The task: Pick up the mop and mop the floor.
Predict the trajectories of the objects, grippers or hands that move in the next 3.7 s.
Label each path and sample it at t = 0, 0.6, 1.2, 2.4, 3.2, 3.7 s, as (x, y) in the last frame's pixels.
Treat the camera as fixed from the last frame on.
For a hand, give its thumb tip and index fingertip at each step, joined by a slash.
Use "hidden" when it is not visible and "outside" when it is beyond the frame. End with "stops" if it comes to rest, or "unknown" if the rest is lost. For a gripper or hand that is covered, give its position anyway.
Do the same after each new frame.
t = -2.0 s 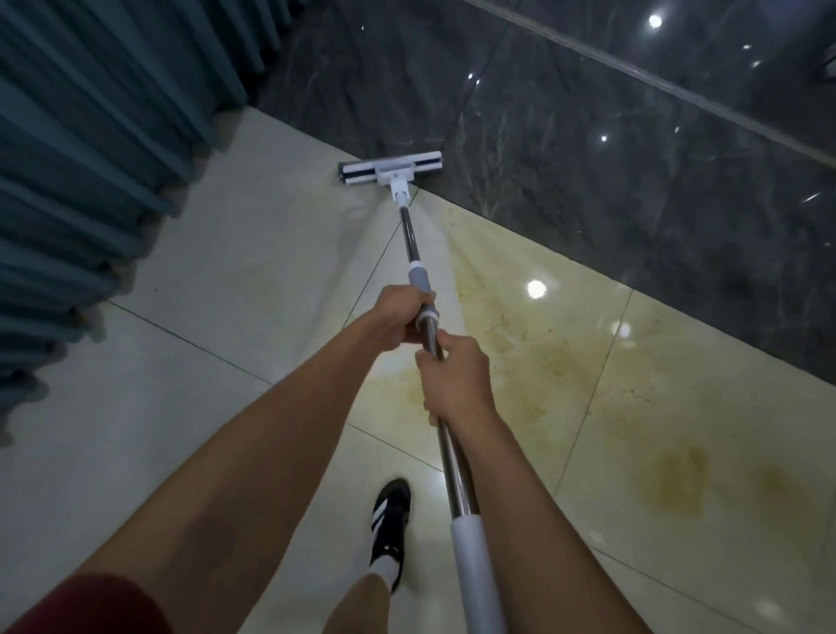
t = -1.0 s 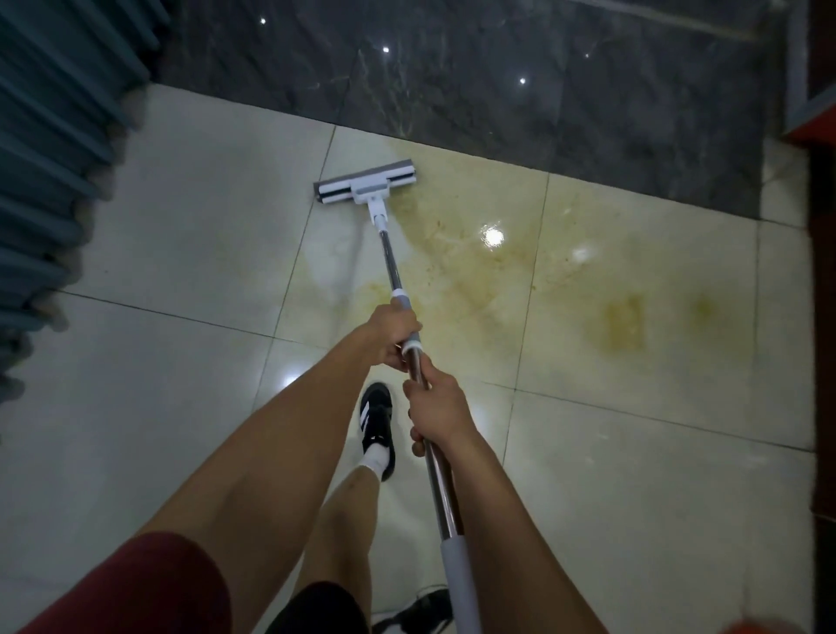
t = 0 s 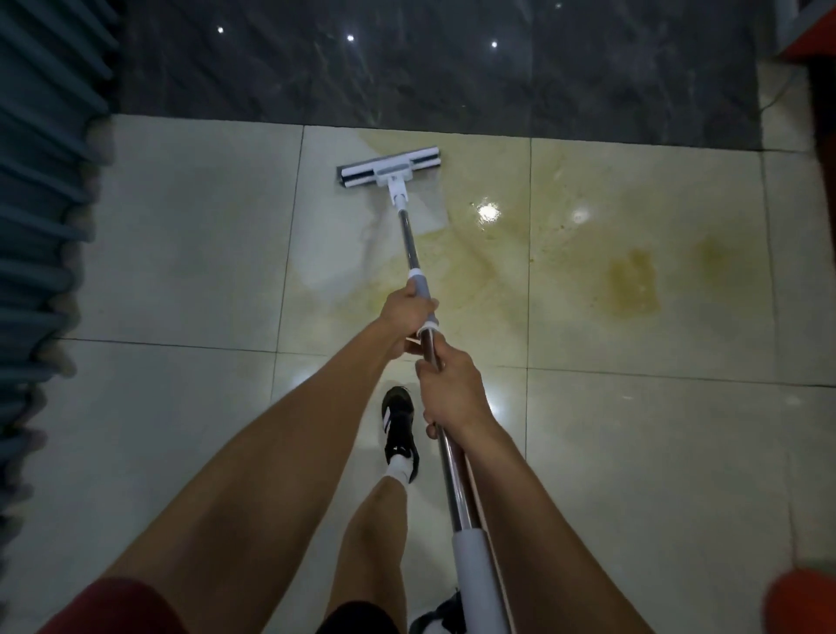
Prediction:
white sponge mop with metal handle: (419, 285) (412, 163) (525, 380) (535, 211) (555, 320) (588, 481)
left hand: (434, 302)/(425, 295) (428, 184)/(424, 192) (528, 392)/(530, 406) (543, 233)/(538, 236) (561, 345)/(547, 334) (587, 501)/(573, 486)
right hand: (424, 361)/(417, 332) (424, 220)/(418, 202) (529, 477)/(519, 442) (533, 273)/(526, 259) (540, 398)/(537, 375) (566, 585)/(566, 555)

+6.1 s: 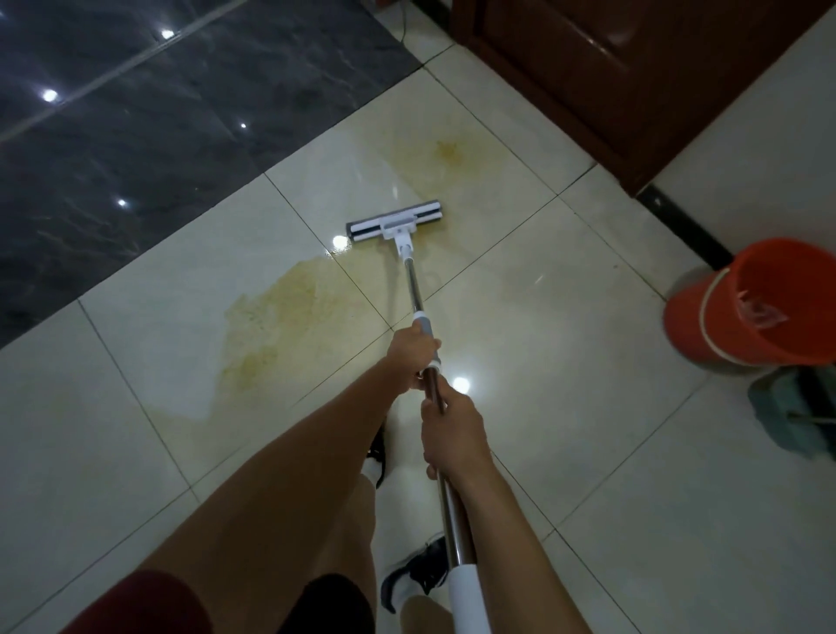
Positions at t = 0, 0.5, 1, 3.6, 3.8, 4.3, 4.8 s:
white sponge mop with metal handle: (423, 325) (407, 180) (394, 70) (501, 93) (523, 133) (588, 277) (581, 381)
right hand: (433, 399)/(421, 380) (417, 232)/(411, 224) (404, 97)/(398, 100) (502, 128)/(497, 129) (526, 172)/(520, 172) (612, 339)/(599, 335) (629, 491)/(609, 485)

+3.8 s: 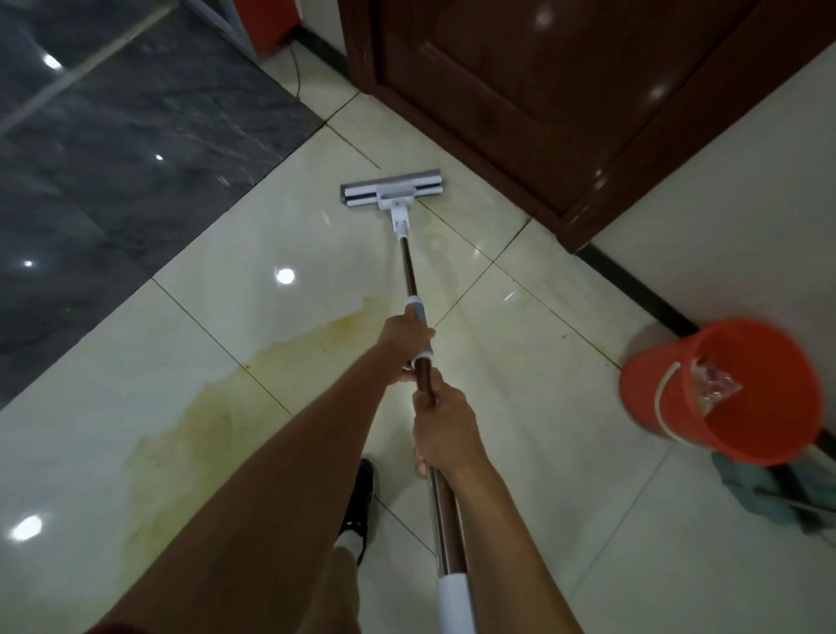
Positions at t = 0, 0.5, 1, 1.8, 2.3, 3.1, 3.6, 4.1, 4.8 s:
white sponge mop with metal handle: (417, 311) (513, 539) outside outside outside outside outside outside outside
left hand: (425, 320)/(432, 334) (513, 529)/(523, 550) outside outside outside outside outside outside outside
right hand: (419, 390)/(416, 376) outside outside outside outside outside outside outside outside

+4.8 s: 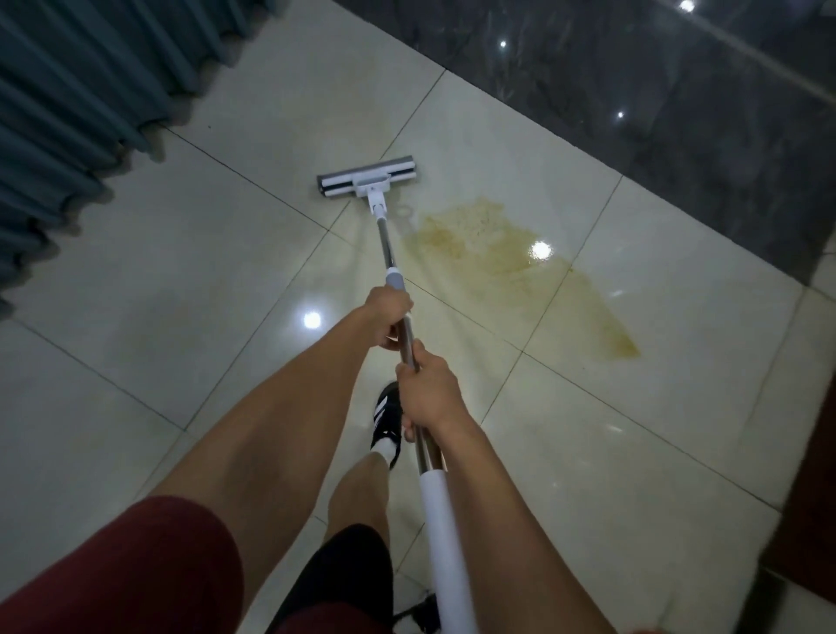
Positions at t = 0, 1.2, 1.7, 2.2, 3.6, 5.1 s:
white sponge mop with metal handle: (396, 281) outside outside outside (311, 530) (232, 599)
left hand: (411, 305)/(408, 314) outside outside outside (327, 539)/(329, 532) (251, 598)/(268, 563)
right hand: (410, 364)/(408, 336) outside outside outside outside/(280, 620) outside

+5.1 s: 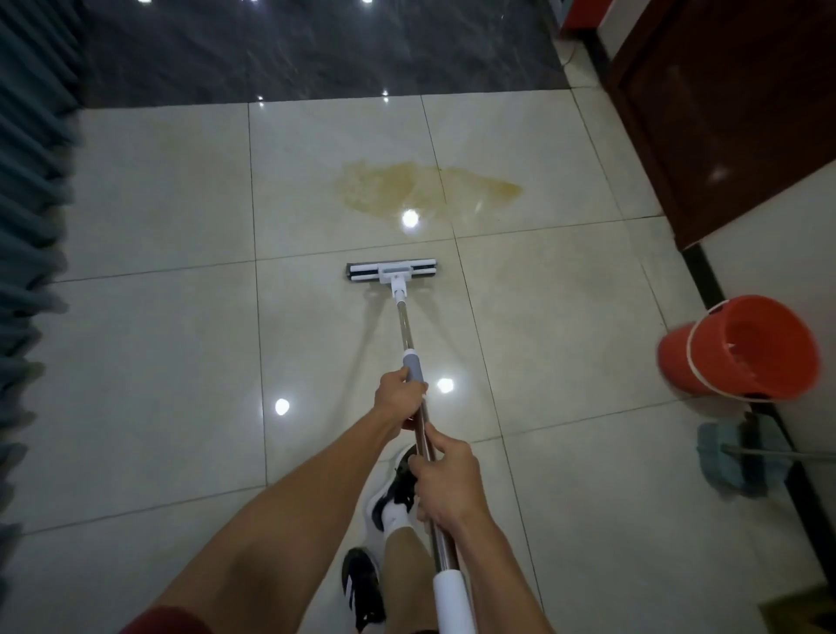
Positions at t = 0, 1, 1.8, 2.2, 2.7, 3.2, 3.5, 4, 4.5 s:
white sponge mop with metal handle: (413, 366) (369, 86) (343, 134) (357, 268) (426, 330) (444, 234) (455, 161) (455, 108) (413, 183)
left hand: (423, 386)/(414, 376) (380, 116)/(380, 123) (353, 157)/(352, 168) (368, 295)/(365, 302) (421, 350)/(421, 360) (440, 261)/(440, 263) (454, 187)/(452, 190) (458, 127)/(452, 135) (413, 211)/(410, 218)
right hand: (417, 461)/(414, 412) (364, 108)/(366, 101) (337, 173)/(343, 169) (350, 329)/(357, 309) (400, 405)/(414, 373) (424, 280)/(434, 268) (436, 193)/(442, 191) (438, 137)/(443, 133) (390, 224)/(397, 223)

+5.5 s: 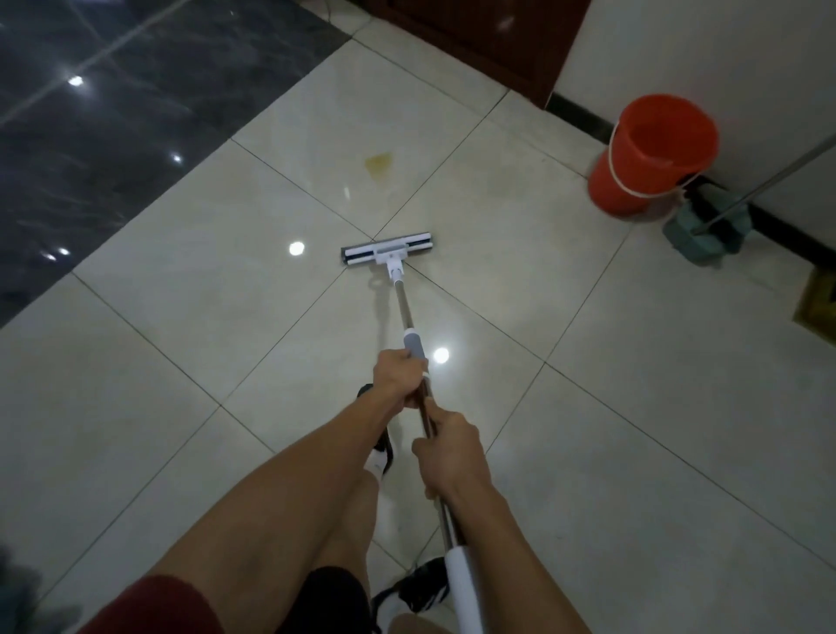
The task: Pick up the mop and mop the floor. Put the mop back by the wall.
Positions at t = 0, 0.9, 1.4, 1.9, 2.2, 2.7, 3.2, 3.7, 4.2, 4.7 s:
white sponge mop with metal handle: (414, 345) (388, 108) (408, 16) (429, 36) (453, 93) (529, 193) (628, 283) (652, 279) (655, 224) (716, 186)
left hand: (423, 364)/(423, 373) (399, 137)/(397, 146) (413, 39)/(415, 49) (432, 58)/(436, 69) (462, 131)/(462, 135) (539, 228)/(537, 231) (622, 311)/(624, 319) (637, 303)/(645, 309) (663, 264)/(679, 247) (723, 189)/(725, 186)
right hand: (420, 436)/(420, 405) (394, 143)/(396, 143) (425, 39)/(423, 41) (450, 59)/(444, 59) (485, 118)/(476, 120) (578, 241)/(562, 232) (722, 350)/(694, 333) (753, 333)/(704, 297) (788, 255)/(771, 250) (820, 158)/(800, 146)

